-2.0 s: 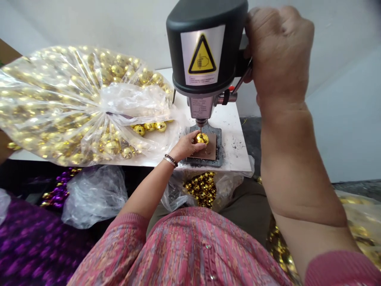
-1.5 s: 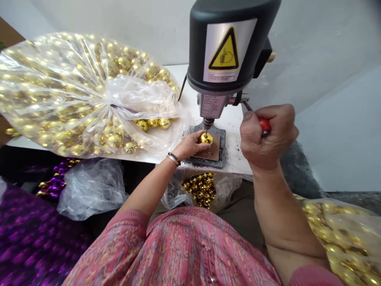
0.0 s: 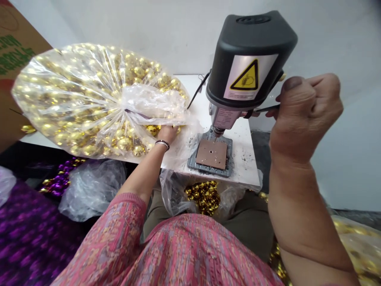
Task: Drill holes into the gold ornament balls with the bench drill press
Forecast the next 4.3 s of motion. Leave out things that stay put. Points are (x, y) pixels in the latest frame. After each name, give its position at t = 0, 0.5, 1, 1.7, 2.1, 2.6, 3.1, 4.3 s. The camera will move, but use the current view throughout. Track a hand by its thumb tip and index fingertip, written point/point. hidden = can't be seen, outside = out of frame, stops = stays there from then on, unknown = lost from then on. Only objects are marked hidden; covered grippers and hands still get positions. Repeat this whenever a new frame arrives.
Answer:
gold ornament ball: hidden (193, 141) (207, 145) (213, 146) (212, 145) (211, 143) (209, 143) (213, 146)
drill press lever with red knob: (277, 107) (275, 110) (287, 108) (280, 128) (289, 115) (297, 105) (296, 103) (268, 138)
left hand: (177, 127)/(176, 126) (198, 139)/(194, 142) (212, 150)/(209, 142) (215, 155)/(213, 139) (215, 153)/(212, 146) (215, 149)/(213, 145) (212, 149)/(212, 146) (213, 155)/(213, 145)
right hand: (300, 78)/(283, 100) (296, 81)/(278, 99) (300, 78)/(277, 103) (264, 114)/(262, 122) (271, 101)/(268, 114) (273, 83)/(290, 106) (265, 85)/(290, 105) (254, 128)/(253, 133)

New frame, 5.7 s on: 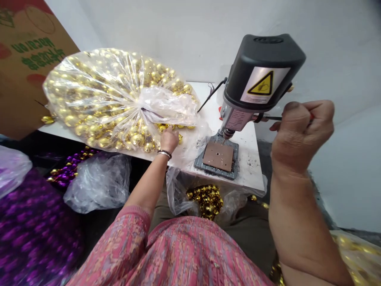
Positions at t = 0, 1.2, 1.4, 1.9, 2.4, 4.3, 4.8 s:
gold ornament ball: (178, 137) (215, 146) (217, 148) (219, 149) (220, 150) hidden hidden
drill press lever with red knob: (282, 119) (286, 105) (284, 107) (300, 114) (282, 138) (295, 121) (300, 125)
left hand: (176, 131)/(176, 128) (219, 153)/(216, 143) (217, 155)/(217, 143) (219, 158)/(219, 142) (220, 159)/(220, 142) unknown
right hand: (291, 103)/(288, 117) (287, 70)/(301, 91) (284, 75)/(302, 94) (277, 98)/(281, 113) (266, 126)/(265, 132) (278, 110)/(282, 118) (282, 114)/(287, 122)

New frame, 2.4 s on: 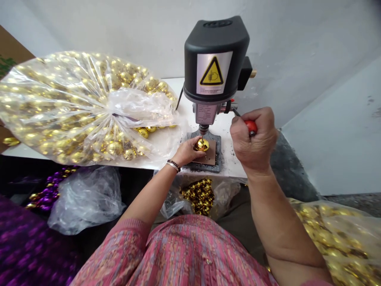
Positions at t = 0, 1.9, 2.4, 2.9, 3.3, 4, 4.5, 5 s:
drill press lever with red knob: (249, 126) (259, 108) (264, 112) (262, 114) (259, 118) (256, 119) (255, 119) hidden
right hand: (234, 117)/(235, 123) (242, 99)/(249, 106) (246, 102)/(253, 110) (245, 104)/(251, 111) (244, 109)/(245, 113) (241, 109)/(245, 117) (240, 110)/(245, 118) unknown

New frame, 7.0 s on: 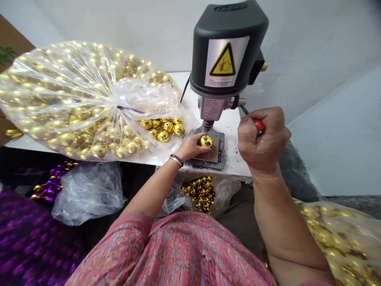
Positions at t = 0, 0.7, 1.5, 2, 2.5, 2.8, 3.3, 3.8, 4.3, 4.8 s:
gold ornament ball: (206, 141) (204, 142) (204, 191) hidden hidden hidden hidden hidden hidden hidden
gold ornament ball: (179, 129) (179, 129) (179, 129) (181, 129) (193, 138) (200, 139) (205, 142) stops
drill press lever with red knob: hidden (245, 139) (282, 90) (278, 83) (260, 75) (257, 79) (258, 77) (262, 122) (255, 131) (268, 114)
left hand: (208, 149)/(207, 135) (210, 150)/(209, 137) (176, 128)/(176, 122) (184, 135)/(181, 124) (199, 138)/(189, 133) (205, 143)/(202, 138) (207, 150)/(207, 136) stops

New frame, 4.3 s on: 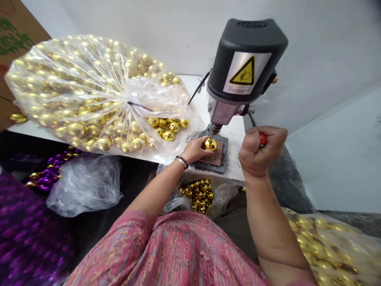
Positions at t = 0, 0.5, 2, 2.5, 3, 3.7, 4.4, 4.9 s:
gold ornament ball: (168, 136) (168, 136) (196, 143) (206, 143) (210, 144) (210, 145) (210, 145) (209, 155)
drill press lever with red knob: (261, 138) (276, 123) (271, 89) hidden hidden (265, 132) (252, 145) (270, 106)
left hand: (212, 153)/(212, 142) (212, 153)/(212, 141) (199, 140)/(199, 140) (209, 147)/(208, 143) (214, 151)/(212, 144) (213, 152)/(212, 146) (212, 152)/(211, 140) (210, 163)/(210, 147)
right hand: (251, 129)/(251, 132) (264, 110)/(262, 119) (280, 62)/(280, 80) unknown

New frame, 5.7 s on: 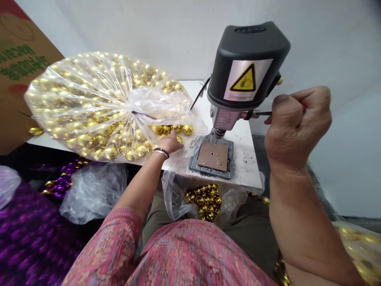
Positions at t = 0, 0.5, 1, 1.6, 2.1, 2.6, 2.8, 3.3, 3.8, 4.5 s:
gold ornament ball: (179, 141) (204, 143) (212, 147) (215, 149) (215, 149) (215, 150) (215, 149) (213, 158) hidden hidden
gold ornament ball: (188, 130) (188, 130) (188, 130) (188, 130) (188, 130) (188, 130) (188, 130) (188, 130) (188, 128) (193, 142)
drill press lever with red knob: (274, 113) (277, 86) (272, 91) (273, 90) (283, 123) (268, 144) (263, 147) (278, 105) (277, 108) (275, 108)
left hand: (180, 145)/(176, 136) (209, 144)/(206, 143) (216, 152)/(212, 147) (217, 158)/(215, 144) (216, 158)/(215, 143) (217, 159)/(217, 146) (217, 158)/(217, 146) (215, 169)/(216, 151) (191, 130)/(188, 126) (192, 135)/(194, 135)
right hand: (277, 95)/(276, 107) (287, 53)/(286, 68) (287, 48)/(283, 64) (285, 48)/(284, 64) (266, 117)/(266, 122) (261, 135)/(256, 135) (253, 142)/(250, 141) (297, 70)/(284, 93) (284, 81)/(282, 100) (289, 76)/(278, 95)

